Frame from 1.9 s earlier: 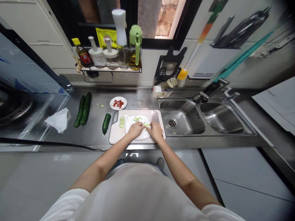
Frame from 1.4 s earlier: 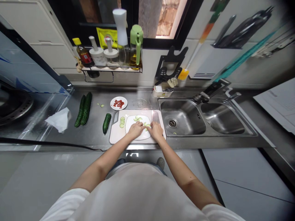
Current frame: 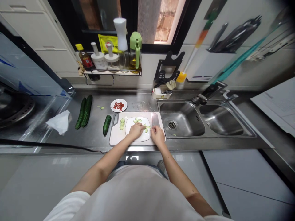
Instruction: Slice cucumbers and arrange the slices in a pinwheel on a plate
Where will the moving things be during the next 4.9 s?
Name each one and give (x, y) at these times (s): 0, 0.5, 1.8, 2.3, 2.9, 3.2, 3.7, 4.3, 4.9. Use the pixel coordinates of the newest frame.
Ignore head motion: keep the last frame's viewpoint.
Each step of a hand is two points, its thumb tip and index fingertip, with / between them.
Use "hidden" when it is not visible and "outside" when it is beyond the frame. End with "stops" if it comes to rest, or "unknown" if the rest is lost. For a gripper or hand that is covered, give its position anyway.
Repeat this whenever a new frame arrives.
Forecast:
thin cucumber slice: (122, 128) hidden (121, 126) (129, 126) (134, 126) (135, 126) (135, 126) (136, 127) (137, 133)
left hand: (143, 128)/(145, 128) (125, 126)/(126, 123) (121, 127)/(120, 126) (128, 126)/(126, 123) (132, 124)/(130, 122) (133, 123)/(134, 123) (136, 126)/(133, 119) (138, 127)/(135, 120) (138, 133)/(137, 127)
right hand: (152, 128)/(152, 129) (150, 133)/(149, 133) (149, 134)/(147, 133) (142, 126)/(140, 126) (137, 123)/(137, 125) (137, 124)/(137, 125) (138, 127)/(137, 128) (138, 128)/(138, 129) (139, 134)/(139, 135)

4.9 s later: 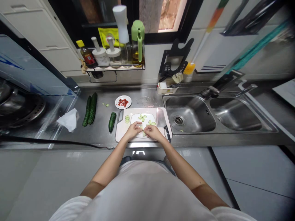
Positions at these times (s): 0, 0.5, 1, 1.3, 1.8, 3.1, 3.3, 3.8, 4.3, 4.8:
left hand: (144, 130)/(143, 124) (141, 132)/(143, 127) (141, 131)/(142, 128) (141, 131)/(142, 128) (141, 131)/(142, 128) (141, 131)/(143, 128) (141, 130)/(143, 128) (140, 128)/(141, 126) (127, 121)/(124, 120) (126, 121)/(126, 120)

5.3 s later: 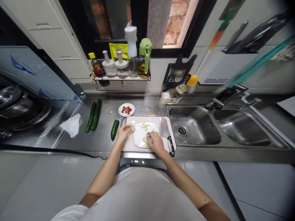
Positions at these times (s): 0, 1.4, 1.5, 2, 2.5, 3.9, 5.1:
thin cucumber slice: (132, 128) (144, 132) (144, 133) (145, 138) (145, 141) stops
left hand: (133, 127)/(131, 126) (144, 134)/(142, 129) (144, 134)/(142, 130) (143, 140)/(143, 136) (142, 142)/(143, 141) (141, 145)/(145, 142) (141, 145)/(145, 144)
right hand: (148, 136)/(146, 135) (147, 133)/(147, 134) (147, 134)/(147, 135) (148, 137)/(147, 138) (148, 139)/(147, 140) (150, 139)/(150, 139) (151, 140)/(151, 139)

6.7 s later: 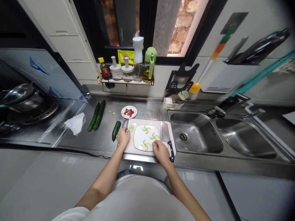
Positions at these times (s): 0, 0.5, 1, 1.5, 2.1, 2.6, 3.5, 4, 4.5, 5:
thin cucumber slice: (131, 129) (131, 129) (132, 128) (141, 132) (140, 134) (140, 134) stops
left hand: (128, 131)/(128, 128) (130, 130)/(129, 129) (133, 128)/(131, 128) (140, 133)/(138, 131) (139, 130)/(139, 131) (139, 134)/(137, 129) (135, 133)/(137, 129) stops
right hand: (154, 143)/(153, 144) (155, 142)/(153, 144) (154, 140)/(152, 142) (144, 132)/(143, 131) (143, 133)/(141, 135) (141, 135)/(140, 136) (140, 134)/(139, 135) (140, 136)/(138, 135) stops

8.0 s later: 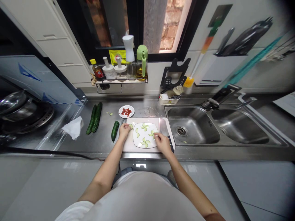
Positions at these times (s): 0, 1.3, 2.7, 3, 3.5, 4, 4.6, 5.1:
thin cucumber slice: (131, 126) (140, 130) (136, 130) stops
left hand: (131, 126)/(129, 125) (138, 126)/(141, 130) (136, 132)/(134, 130) (136, 133)/(135, 131) (135, 133)/(135, 132) (136, 133)/(135, 132) (137, 135)/(138, 134) (136, 136)/(138, 134)
right hand: (156, 135)/(153, 134) (141, 126)/(142, 127) (139, 129)/(139, 129) (139, 130)/(138, 130) (140, 130)/(139, 130) (140, 130)/(140, 130) (142, 131)/(141, 132) (141, 133)/(141, 134)

